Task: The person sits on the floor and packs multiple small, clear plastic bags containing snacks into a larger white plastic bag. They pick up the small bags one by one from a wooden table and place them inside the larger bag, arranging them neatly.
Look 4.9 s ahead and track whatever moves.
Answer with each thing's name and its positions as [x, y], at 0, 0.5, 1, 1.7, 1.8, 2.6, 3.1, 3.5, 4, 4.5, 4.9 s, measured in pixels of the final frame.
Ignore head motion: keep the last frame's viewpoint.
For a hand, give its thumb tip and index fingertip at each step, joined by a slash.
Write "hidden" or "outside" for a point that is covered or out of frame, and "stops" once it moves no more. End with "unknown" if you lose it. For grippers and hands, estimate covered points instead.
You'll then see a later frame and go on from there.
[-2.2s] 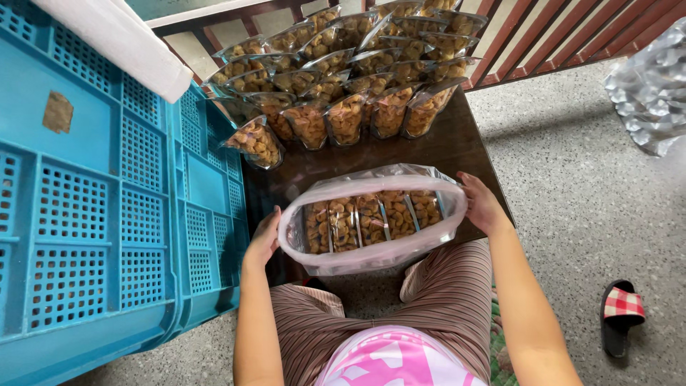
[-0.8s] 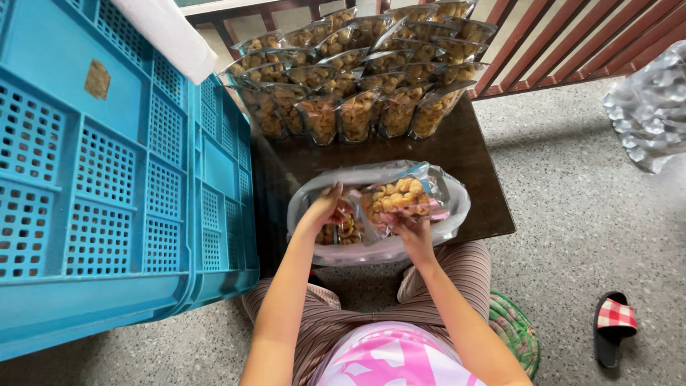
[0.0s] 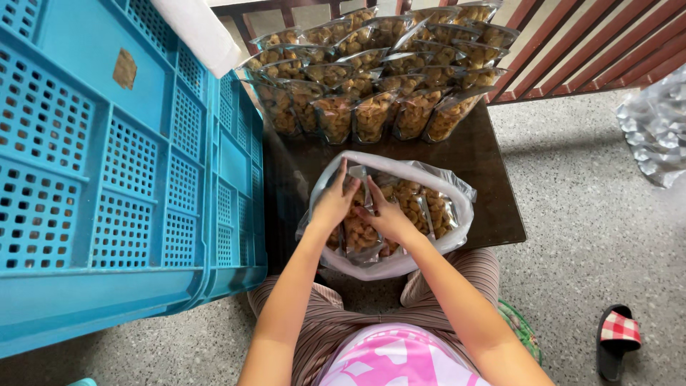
clear snack pouch: [361, 223] [349, 212] [349, 210] [375, 208] stops
clear snack pouch: [372, 117] [372, 117] [384, 113] [380, 213] stops
clear snack pouch: [415, 113] [415, 113] [415, 113] [415, 113] [415, 113] [425, 110] [444, 200] [432, 207] [448, 189] [498, 159] [498, 159]
left hand: [358, 183]/[343, 160] [357, 198]/[342, 169] [356, 193]/[341, 165] [358, 196]/[358, 164] [369, 196]/[371, 169] [392, 206]/[390, 191] [391, 203]/[383, 172] [394, 204]/[389, 173] [382, 158]/[386, 144] [411, 157]/[416, 151] [423, 201]/[414, 187]
right hand: [356, 211]/[371, 173] [393, 121]/[389, 99] [425, 103]/[431, 95] [388, 262]/[400, 246] [382, 263]/[398, 239] [461, 83]/[463, 81] [475, 232]/[475, 229] [433, 253]/[440, 255] [413, 245]/[431, 218] [440, 220]/[433, 207] [472, 105]/[466, 92]

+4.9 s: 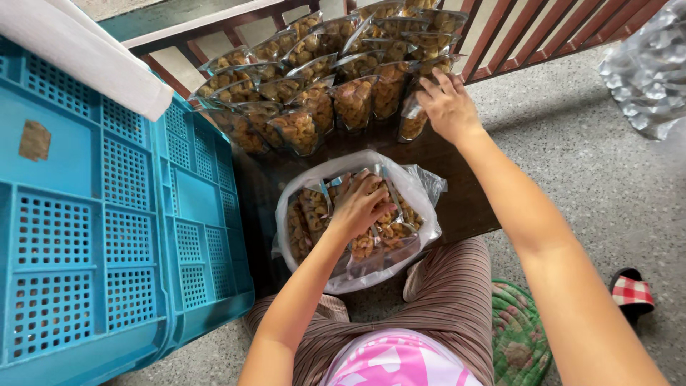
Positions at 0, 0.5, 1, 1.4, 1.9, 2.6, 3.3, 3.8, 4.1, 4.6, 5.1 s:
large white plastic bag: [358, 220] [351, 222] [350, 220] [350, 220] [357, 211] [346, 207] [350, 206] [359, 212] stops
clear snack pouch: [417, 110] [448, 206] [430, 216] [412, 207] [404, 193] [390, 180] [387, 178] [403, 195] stops
clear snack pouch: [431, 71] [431, 71] [431, 71] [431, 71] [431, 71] [431, 71] [431, 71] [431, 71] [430, 85] [411, 159] [305, 202]
left hand: [395, 209]/[384, 196] [384, 210]/[388, 189] [378, 196]/[380, 177] [378, 162]/[384, 148] [396, 141]/[398, 142] [412, 231]/[422, 213] [407, 228]/[420, 211] [385, 221]/[382, 188] [322, 220]/[317, 203] [370, 187]/[387, 178] [281, 187]/[277, 178]
right hand: [429, 104]/[421, 92] [504, 208]/[508, 190] [453, 256]/[465, 240] [432, 252]/[440, 235] [427, 233]/[431, 213] [397, 240]/[397, 243] [424, 239]/[419, 248] [455, 113]/[459, 97] [451, 64]/[458, 62] [475, 191]/[495, 161] [312, 244]/[323, 194]

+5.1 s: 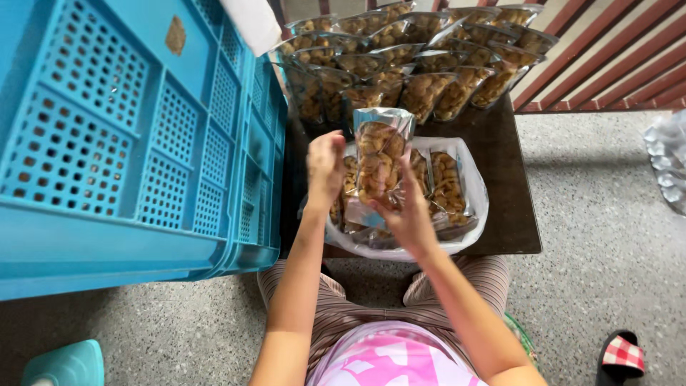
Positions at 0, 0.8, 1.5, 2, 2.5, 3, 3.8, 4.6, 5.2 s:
large white plastic bag: [399, 199] [387, 195] [383, 188] [391, 186] [398, 196] [425, 202] [442, 205] [449, 209] [437, 210]
clear snack pouch: [378, 164] [329, 195] [326, 189] [330, 192] [376, 201] stops
left hand: [348, 149]/[341, 143] [310, 152]/[308, 153] [303, 149]/[305, 144] [323, 143]/[319, 142] [401, 198]/[402, 163] [461, 228]/[483, 201] [386, 186]/[364, 164] [363, 199]/[365, 194] [334, 197]/[338, 190]
right hand: [371, 207]/[399, 161] [331, 224]/[326, 179] [336, 223]/[327, 163] [336, 220]/[324, 159] [471, 198]/[486, 192] [517, 209]/[515, 217] [475, 204]/[491, 187] [373, 199]/[386, 172] [370, 240]/[371, 194]

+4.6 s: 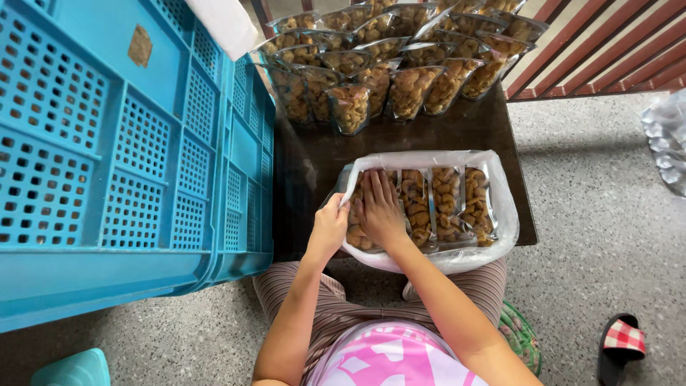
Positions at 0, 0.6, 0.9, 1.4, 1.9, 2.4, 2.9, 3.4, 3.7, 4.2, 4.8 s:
large white plastic bag: [429, 211] [423, 209] [424, 213] [415, 207] [417, 194] [413, 194] [418, 196] [420, 201] [414, 195] [392, 208] [406, 199]
left hand: [347, 202]/[349, 197] [323, 197]/[326, 190] [295, 187]/[299, 176] [478, 219]/[497, 203] [475, 217]/[492, 208] [343, 174]/[338, 176] [324, 173]/[324, 184] [353, 144]/[341, 132] [457, 122]/[436, 131] [493, 181]/[471, 177] [539, 127]/[545, 121]
right hand: [358, 201]/[369, 172] [357, 242]/[355, 195] [360, 247]/[355, 196] [509, 218]/[505, 221] [525, 194]/[520, 190] [490, 159]/[489, 165] [527, 146]/[532, 159] [539, 169]/[529, 169] [488, 238]/[471, 245] [453, 241]/[442, 246] [462, 241]/[452, 238]

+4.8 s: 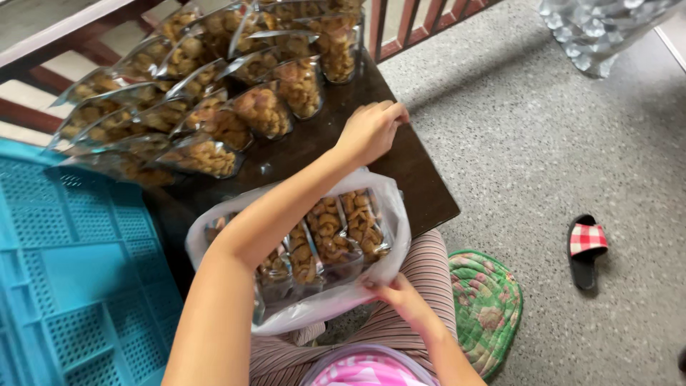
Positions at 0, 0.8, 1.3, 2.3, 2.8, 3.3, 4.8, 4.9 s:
large white plastic bag: [300, 252] [313, 255] [314, 243] [308, 280] stops
clear snack pouch: [204, 157] [204, 157] [204, 157] [204, 157] [209, 174] [306, 224] [225, 322] [225, 324]
clear snack pouch: [263, 112] [263, 112] [263, 112] [263, 112] [263, 112] [263, 112] [331, 197] [341, 230]
left hand: [398, 139]/[401, 130] [374, 264]/[387, 242] [208, 256]/[212, 259] [208, 306]/[210, 309] [220, 308]/[186, 292] [261, 294]/[211, 268] [289, 323]/[257, 278] [292, 322]/[258, 278]
right hand: [370, 281]/[363, 276] [409, 260]/[396, 258] [398, 171]/[396, 178] [234, 323]/[221, 287] [210, 168]/[204, 154] [258, 170]/[256, 164] [311, 143]/[309, 144] [303, 180]/[302, 174]

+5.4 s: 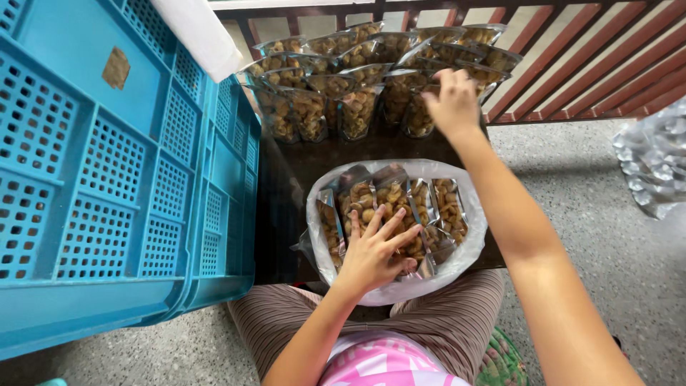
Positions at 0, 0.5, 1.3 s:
clear snack pouch: [423, 110] [490, 112] [444, 216]
left hand: [416, 265]/[421, 226] [408, 248]/[415, 215] [447, 272]/[452, 229]
right hand: [425, 101]/[435, 86] [537, 71]/[538, 78] [450, 148]/[449, 151]

